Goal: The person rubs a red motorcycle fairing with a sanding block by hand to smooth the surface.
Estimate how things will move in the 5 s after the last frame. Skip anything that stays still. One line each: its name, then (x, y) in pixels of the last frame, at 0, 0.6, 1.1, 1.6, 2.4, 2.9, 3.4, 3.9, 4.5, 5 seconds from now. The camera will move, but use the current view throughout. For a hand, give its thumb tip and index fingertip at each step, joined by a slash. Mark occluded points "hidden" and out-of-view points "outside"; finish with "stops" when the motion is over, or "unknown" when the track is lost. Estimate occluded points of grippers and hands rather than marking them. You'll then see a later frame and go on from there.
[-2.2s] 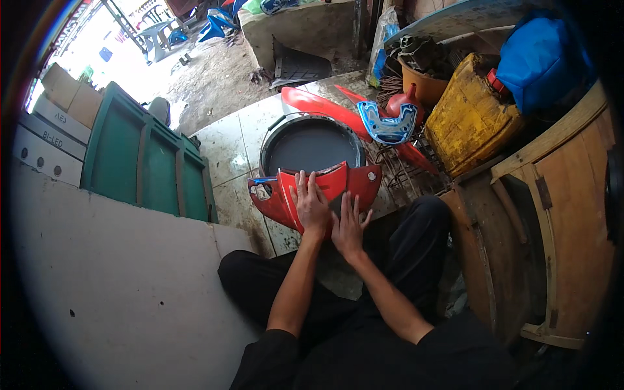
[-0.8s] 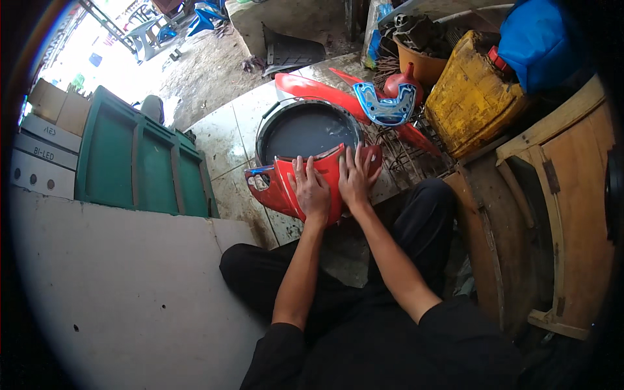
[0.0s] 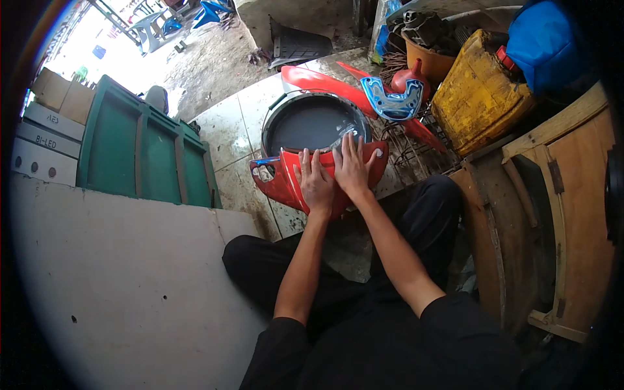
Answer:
dark sanding block: (344, 147) (333, 161) (333, 172) (337, 183) (345, 152) (341, 159) (347, 159) (352, 176) (352, 181) (347, 177)
right hand: (333, 156)/(346, 137) (331, 169)/(341, 150) (331, 181)/(341, 160) (331, 191)/(343, 169) (338, 166)/(352, 148) (338, 169)/(351, 150) (338, 170)/(354, 151) (347, 178)/(358, 162) (343, 185)/(357, 167) (338, 184)/(355, 165)

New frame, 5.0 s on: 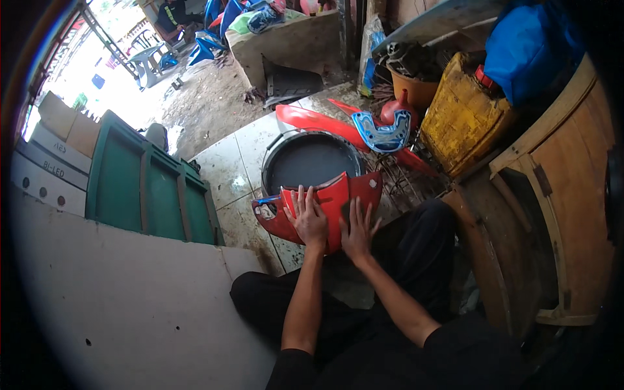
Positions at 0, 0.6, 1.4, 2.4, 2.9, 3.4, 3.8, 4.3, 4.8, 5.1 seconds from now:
dark sanding block: (348, 210) (351, 189) (337, 221) (342, 226) (347, 215) (343, 208) (342, 216) (342, 218) (344, 216) (344, 196)
right hand: (340, 217)/(355, 198) (342, 199)/(357, 181) (335, 228)/(344, 207) (338, 237)/(345, 218) (339, 228)/(345, 209) (337, 221)/(345, 202) (335, 229)/(342, 209) (333, 231)/(342, 211) (335, 228)/(344, 209) (336, 215)/(346, 197)

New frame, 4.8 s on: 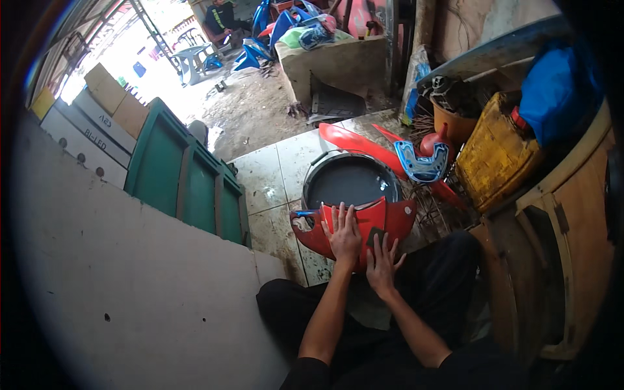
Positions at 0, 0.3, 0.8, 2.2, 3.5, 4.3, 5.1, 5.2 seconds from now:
dark sanding block: (376, 238) (379, 219) (379, 236) hidden (378, 231) (383, 205) (380, 235) (382, 223)

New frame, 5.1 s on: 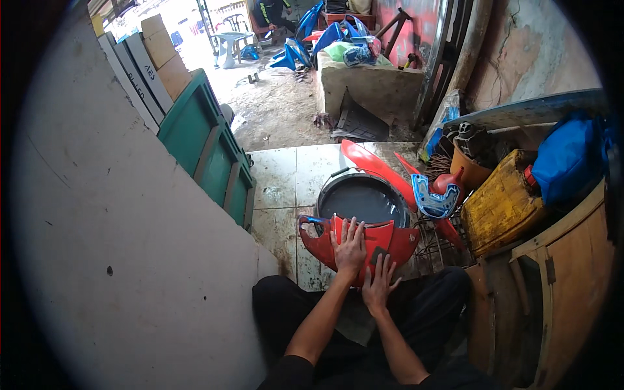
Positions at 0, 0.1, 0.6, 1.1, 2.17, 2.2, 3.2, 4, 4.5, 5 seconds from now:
dark sanding block: (379, 256) (383, 245) (385, 237) (384, 244) (388, 227) (389, 224) (390, 225) (374, 271) (375, 263) (378, 257)
right hand: (368, 265)/(382, 251) (372, 256)/(386, 242) (375, 244)/(390, 232) (376, 246)/(390, 234) (374, 246)/(391, 234) (376, 240)/(392, 229) (379, 238)/(393, 227) (366, 279)/(376, 265) (368, 271)/(380, 257) (368, 266)/(381, 252)

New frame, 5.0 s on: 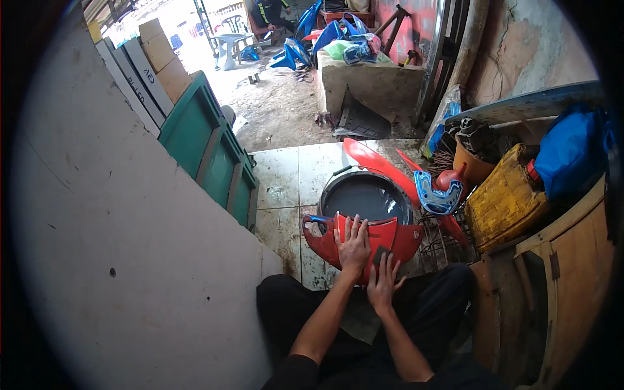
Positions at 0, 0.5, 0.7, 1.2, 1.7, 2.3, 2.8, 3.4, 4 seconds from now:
dark sanding block: (383, 255) (389, 243) (396, 234) (399, 228) (394, 236) (387, 263) (388, 258) (392, 250) (398, 232)
right hand: (374, 264)/(387, 250) (381, 255)/(397, 243) (388, 244)/(401, 235) (390, 240)/(402, 231) (386, 248)/(398, 239) (378, 269)/(391, 258) (381, 266)/(391, 255) (385, 257)/(395, 247) (391, 239)/(401, 231)

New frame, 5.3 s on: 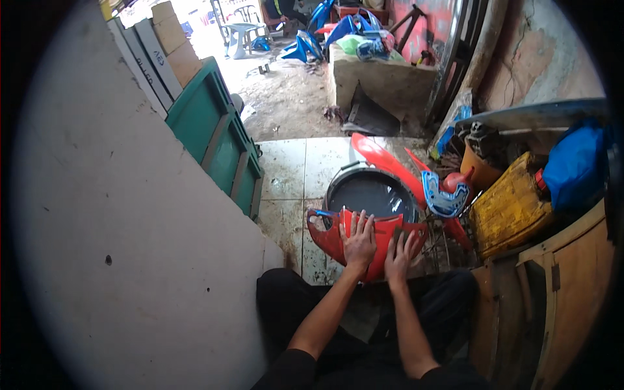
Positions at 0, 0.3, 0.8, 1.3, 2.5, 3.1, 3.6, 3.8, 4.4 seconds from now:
dark sanding block: (399, 236) (393, 245) (404, 225) (398, 230) (399, 226) (390, 219) (380, 255) (385, 234) (383, 229)
right hand: (390, 242)/(402, 235) (385, 249)/(399, 240) (393, 229)/(405, 224) (386, 239)/(399, 232) (384, 237)/(400, 227) (383, 230)/(396, 217) (372, 268)/(384, 252) (377, 247)/(390, 231) (377, 243)/(388, 229)

